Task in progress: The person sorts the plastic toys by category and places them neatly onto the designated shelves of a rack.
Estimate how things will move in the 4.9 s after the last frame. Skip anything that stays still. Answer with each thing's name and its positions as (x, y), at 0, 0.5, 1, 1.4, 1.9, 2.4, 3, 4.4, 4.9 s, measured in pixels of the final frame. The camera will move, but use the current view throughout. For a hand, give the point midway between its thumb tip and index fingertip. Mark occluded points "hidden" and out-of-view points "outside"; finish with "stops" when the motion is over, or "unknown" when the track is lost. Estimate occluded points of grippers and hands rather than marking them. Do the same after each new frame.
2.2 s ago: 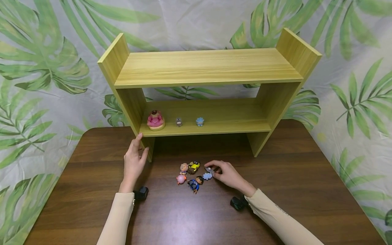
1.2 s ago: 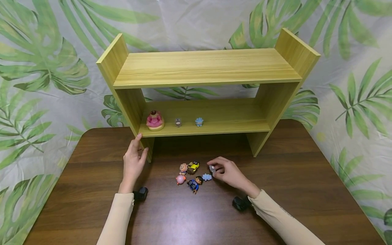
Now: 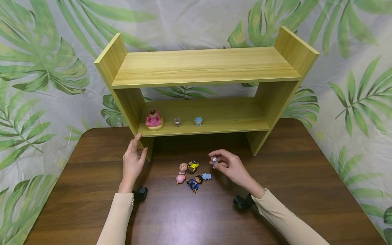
small grey bunny figurine: (214, 161) (216, 154) (218, 148) (219, 142) (219, 133) (220, 127) (221, 120) stops
right hand: (214, 159) (216, 153) (218, 147) (220, 140) (220, 132) (221, 126) (222, 118) (230, 122) (231, 131)

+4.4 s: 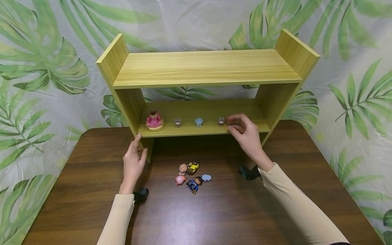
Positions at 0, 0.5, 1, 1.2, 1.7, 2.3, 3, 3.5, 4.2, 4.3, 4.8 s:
small light blue figurine: (206, 178) (206, 178) (206, 178) (206, 178) (206, 178) (206, 178) (206, 178) (206, 174) (208, 167) (209, 167) (215, 159)
right hand: (230, 124) (232, 133) (223, 146) (219, 152) (214, 164) (208, 175) (205, 178) (205, 174) (209, 167) (209, 166) (215, 160)

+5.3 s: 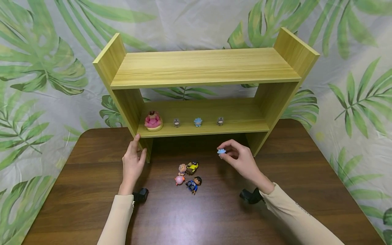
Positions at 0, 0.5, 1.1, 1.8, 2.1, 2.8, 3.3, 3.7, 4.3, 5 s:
small light blue figurine: (221, 152) (229, 142) (236, 133) (243, 124) (244, 122) stops
right hand: (222, 151) (230, 142) (238, 133) (245, 123) (245, 121) (244, 120) (249, 121) (251, 124) (240, 140) (221, 163)

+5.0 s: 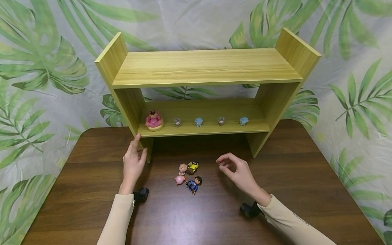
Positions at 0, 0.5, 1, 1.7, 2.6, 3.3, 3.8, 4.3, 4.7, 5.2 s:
black-haired toy figure in blue shirt: (194, 184) (194, 184) (194, 184) (194, 184) (200, 182) (203, 176) (204, 170) (206, 161) (204, 149) (202, 133)
right hand: (221, 163) (212, 174) (203, 179) (199, 180) (202, 177) (204, 170) (205, 165) (207, 154) (206, 143) (204, 127)

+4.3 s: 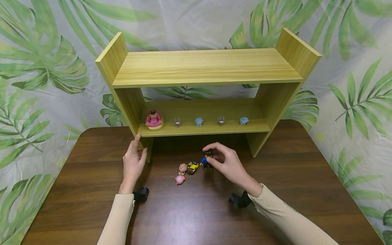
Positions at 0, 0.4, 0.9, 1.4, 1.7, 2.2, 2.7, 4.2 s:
black-haired toy figure in blue shirt: (206, 161) (204, 149) (202, 132) (197, 120) (192, 113) (181, 96) (171, 80) (148, 59)
right hand: (207, 154) (206, 143) (204, 127) (198, 114) (192, 105) (181, 89) (169, 71) (146, 52)

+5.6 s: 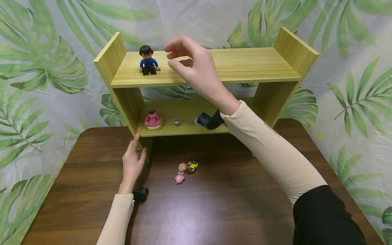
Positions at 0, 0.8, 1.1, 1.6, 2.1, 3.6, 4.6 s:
right hand: (171, 57) (195, 88) (196, 106) (197, 130) (196, 150) (196, 165) (192, 166)

